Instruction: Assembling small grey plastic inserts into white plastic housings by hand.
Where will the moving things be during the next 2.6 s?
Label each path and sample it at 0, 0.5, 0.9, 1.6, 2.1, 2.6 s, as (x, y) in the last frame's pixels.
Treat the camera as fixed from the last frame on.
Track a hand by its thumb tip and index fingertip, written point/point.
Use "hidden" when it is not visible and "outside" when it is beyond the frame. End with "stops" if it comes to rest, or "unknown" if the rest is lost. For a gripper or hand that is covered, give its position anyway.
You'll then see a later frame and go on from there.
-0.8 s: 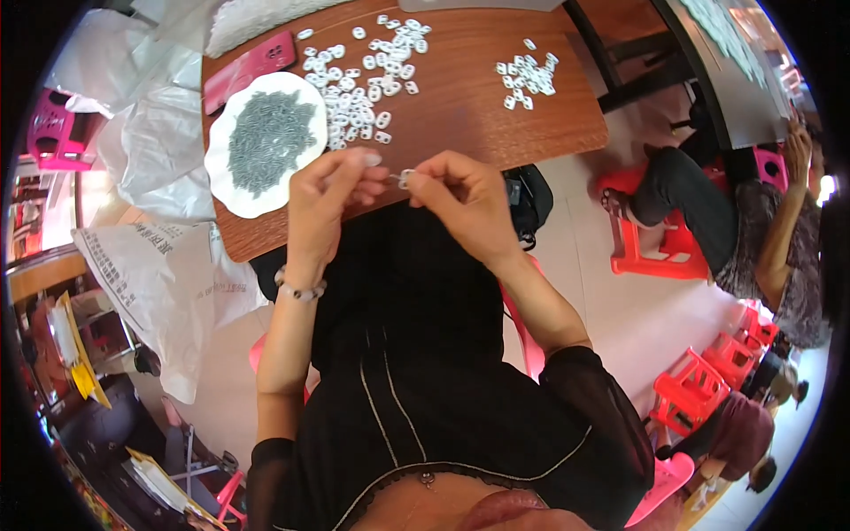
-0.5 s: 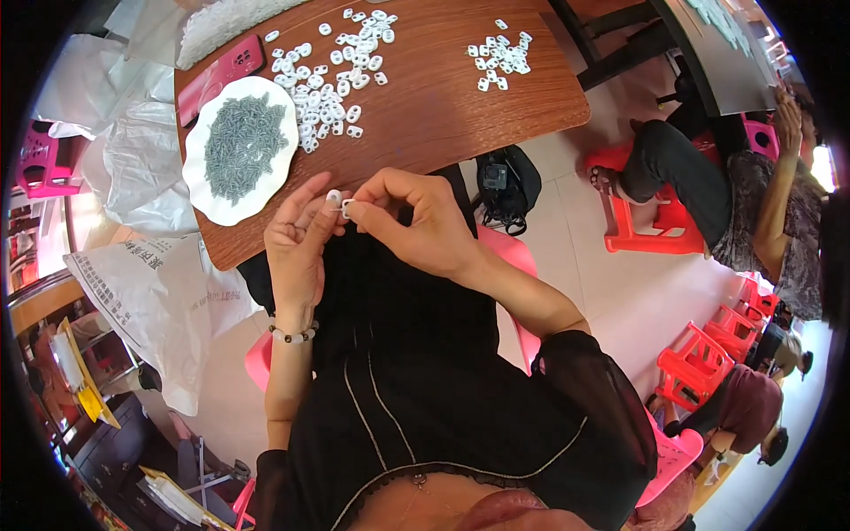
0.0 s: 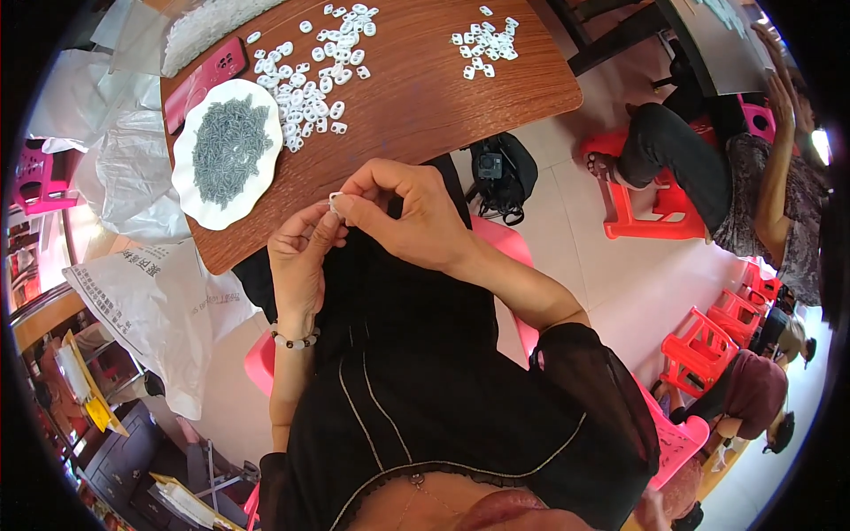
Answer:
white oval plastic housing: (330, 204) (338, 212) (335, 200) (337, 204) (344, 207) (340, 218)
small white plastic slider with grey spring: (335, 200) (337, 195) (356, 189) (357, 204) (351, 211) (348, 221)
right hand: (343, 206)/(349, 204) (346, 202)/(350, 199) (363, 189)/(366, 191) (362, 202)/(366, 205) (359, 209)/(366, 210) (350, 223)/(330, 195)

